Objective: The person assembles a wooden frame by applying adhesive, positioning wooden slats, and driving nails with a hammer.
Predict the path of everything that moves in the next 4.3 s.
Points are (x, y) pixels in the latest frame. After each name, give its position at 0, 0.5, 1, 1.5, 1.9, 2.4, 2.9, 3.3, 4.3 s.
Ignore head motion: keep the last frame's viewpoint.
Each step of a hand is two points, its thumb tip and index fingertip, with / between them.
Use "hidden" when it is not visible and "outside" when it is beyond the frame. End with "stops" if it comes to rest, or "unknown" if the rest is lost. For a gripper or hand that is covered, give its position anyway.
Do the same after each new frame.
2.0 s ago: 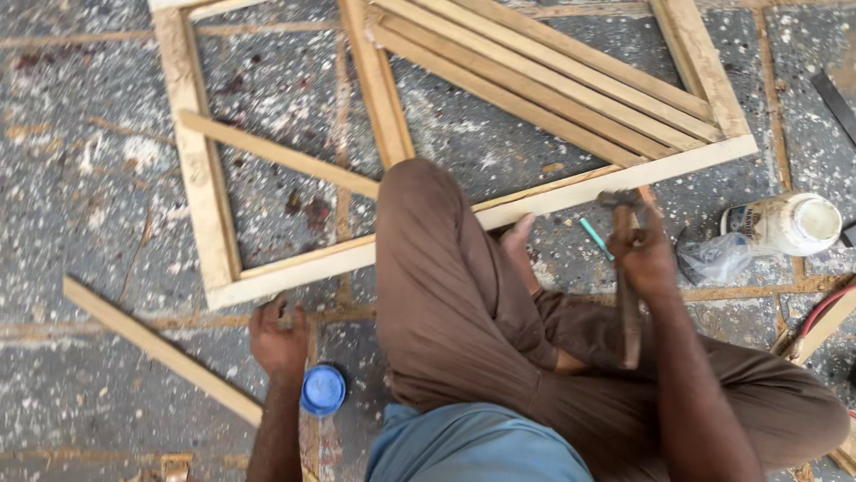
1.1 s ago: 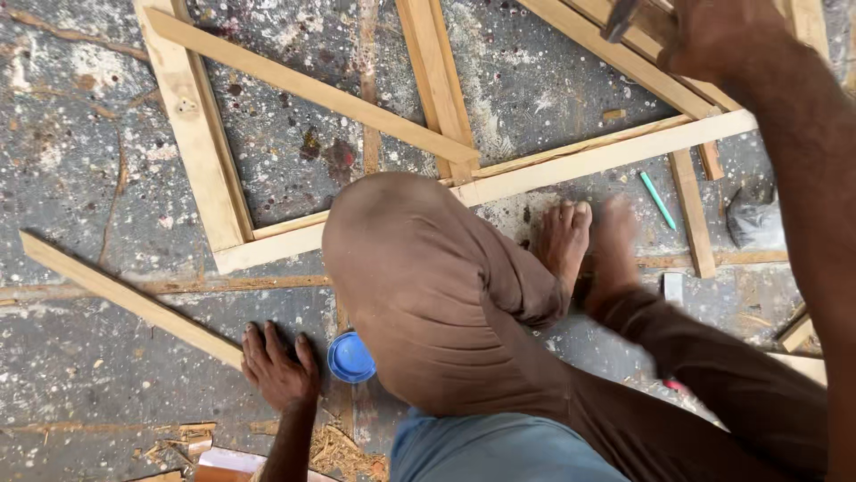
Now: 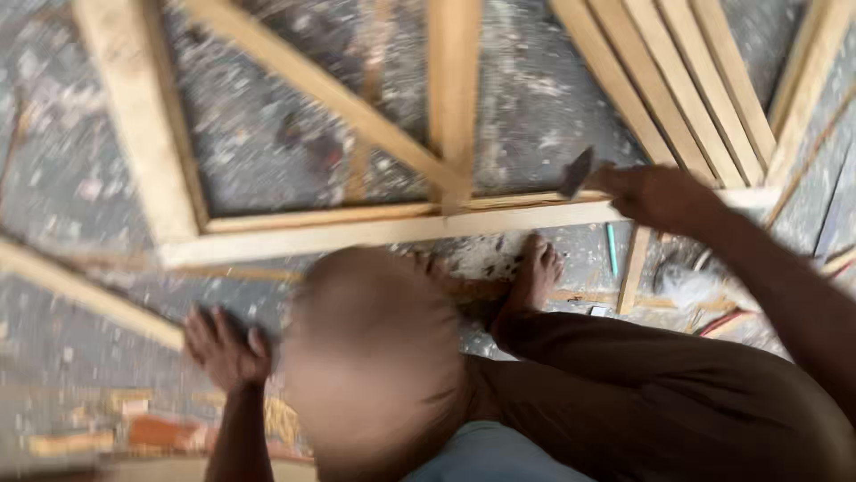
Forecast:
hammer with wooden handle: (618, 182) (571, 305) (570, 293) stops
wooden frame with diagonal slats: (457, 94) (457, 94) (440, 85) (422, 76) (415, 59) (425, 16) (424, 12) (425, 0) outside
short reddish wooden block: (679, 225) (679, 225) (680, 223) (678, 242) (636, 143) (531, 47) outside outside outside
left hand: (264, 317)/(215, 297) (236, 285)/(212, 220) (304, 254)/(307, 199) (300, 257)/(300, 205) (307, 250)/(301, 201) (391, 67)/(359, 37) (458, 55)/outside (451, 69)/outside (449, 73)/(386, 2)
right hand: (614, 213)/(590, 180) (483, 262)/(477, 239) (644, 212)/(652, 212) (666, 270)/(672, 266) (621, 175)/(632, 161) (518, 91)/(532, 54) (481, 52)/(491, 25) (494, 58)/(499, 20) outside

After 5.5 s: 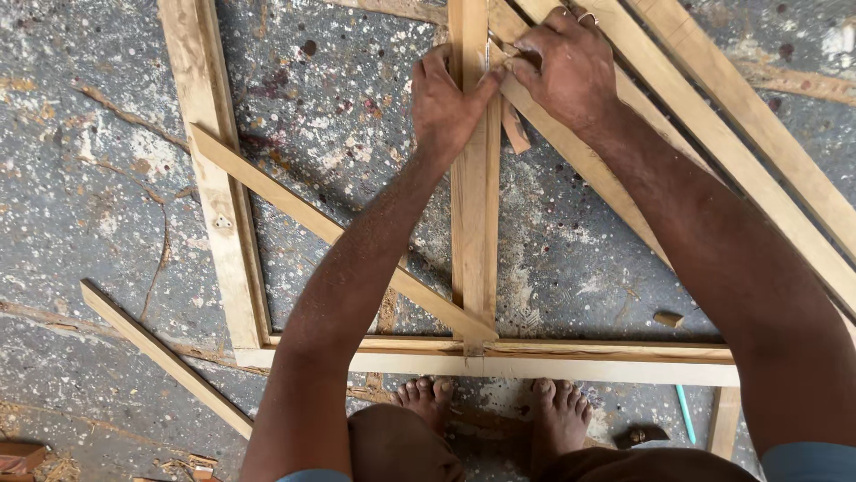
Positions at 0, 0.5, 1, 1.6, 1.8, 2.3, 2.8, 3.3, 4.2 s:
left hand: (505, 67)/(441, 44) (501, 71)/(454, 59) (496, 77)/(453, 69) (494, 80)/(452, 69) (498, 80)/(455, 67) (502, 83)/(457, 68) (502, 80)/(455, 67) (501, 83)/(457, 69) (501, 94)/(456, 72)
right hand: (502, 60)/(514, 29) (561, 63)/(565, 53) (551, 102)/(557, 87) (498, 54)/(503, 33) (500, 54)/(504, 34) (494, 50)/(497, 31) (511, 46)/(508, 32) stops

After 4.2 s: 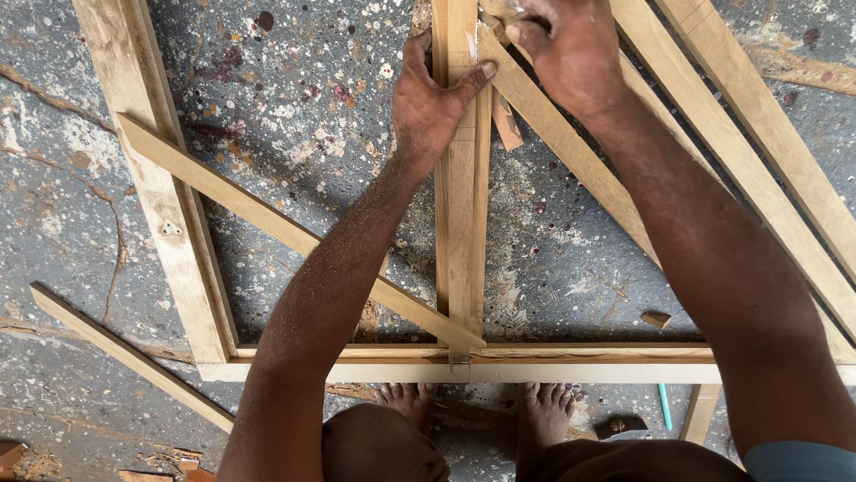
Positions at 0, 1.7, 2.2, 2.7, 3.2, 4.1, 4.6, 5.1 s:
wooden frame with diagonal slats: (463, 174) (481, 159) (457, 157) stops
left hand: (490, 71)/(439, 43) (461, 40)/(438, 25) (434, 104)/(419, 70) (325, 179)/(310, 139) (294, 191)/(276, 159) (298, 198)/(284, 163) (312, 194)/(303, 165) (426, 269)/(431, 241)
right hand: (500, 15)/(502, 6) (597, 317)/(605, 305) outside/(784, 480) (749, 429)/(758, 423) (758, 423)/(766, 416) (704, 449)/(727, 453) (684, 476)/(713, 475) (700, 461)/(726, 459)

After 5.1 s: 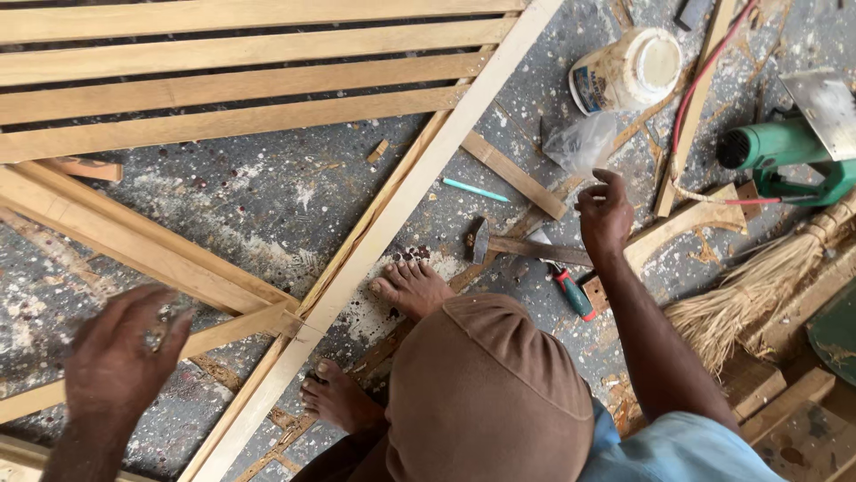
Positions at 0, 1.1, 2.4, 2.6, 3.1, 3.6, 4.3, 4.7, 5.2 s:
hammer with wooden handle: (528, 248) (528, 248) (492, 236) (424, 200) (118, 137) (109, 144) (161, 137) (149, 138) (158, 139)
left hand: (192, 311)/(169, 292) (263, 248)/(270, 215) (26, 146)/(30, 148) (31, 141)/(35, 143) (43, 149)/(37, 145) (42, 148)/(33, 144) (61, 149)/(48, 144) stops
right hand: (585, 195)/(596, 174) (341, 234)/(326, 227) (500, 273)/(506, 258) (440, 234)/(444, 215) (170, 132)/(114, 123) (166, 156)/(112, 141) (207, 154)/(164, 130) (207, 159)/(150, 129) (207, 159)/(163, 132)

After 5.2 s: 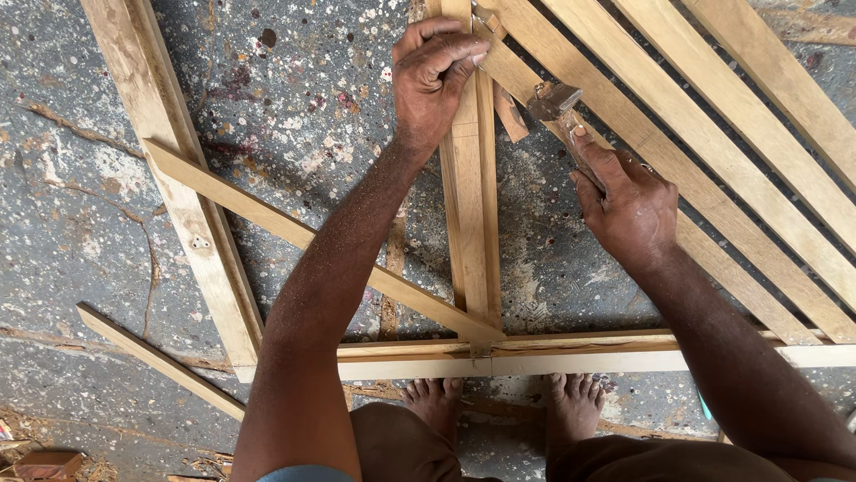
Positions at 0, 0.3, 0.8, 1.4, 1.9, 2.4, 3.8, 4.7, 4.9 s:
hammer with wooden handle: (575, 137) (575, 137) (583, 142) (548, 93) (547, 88) (551, 87) (561, 85) (575, 70) (544, 77)
left hand: (484, 58)/(485, 49) (482, 58)/(487, 48) (491, 59)/(489, 36) (496, 56)/(484, 16) (497, 57)/(484, 11) (496, 52)/(485, 8) (488, 29)/(461, 15) (495, 25)/(472, 5) (490, 23)/outside
right hand: (572, 174)/(580, 132) (573, 176)/(581, 132) (583, 191)/(607, 126) (550, 136)/(562, 99) (559, 132)/(563, 99) (560, 129)/(565, 92) (562, 122)/(571, 94) (567, 111)/(576, 80) (560, 115)/(560, 77)

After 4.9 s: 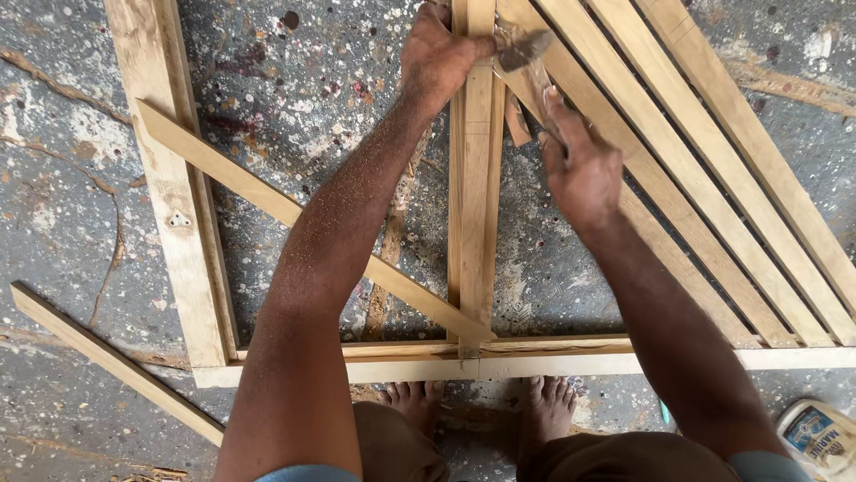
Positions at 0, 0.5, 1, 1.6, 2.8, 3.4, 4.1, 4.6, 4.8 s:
hammer with wooden handle: (543, 94) (579, 89) (558, 85) (557, 72) (548, 270) (525, 251) stops
left hand: (495, 43)/(466, 19) (493, 42)/(473, 27) (496, 41)/(458, 12) (496, 39)/(466, 13) (498, 65)/outside (413, 44)/(405, 46) (370, 176)/(340, 170) (353, 189)/(325, 171) (352, 203)/(338, 184)
right hand: (553, 130)/(559, 94) (568, 124)/(578, 92) (566, 127)/(567, 90) (565, 131)/(563, 83) (542, 283)/(553, 246) (532, 296)/(549, 251) (701, 478)/(716, 474) (684, 428)/(693, 431) (704, 451)/(718, 450)

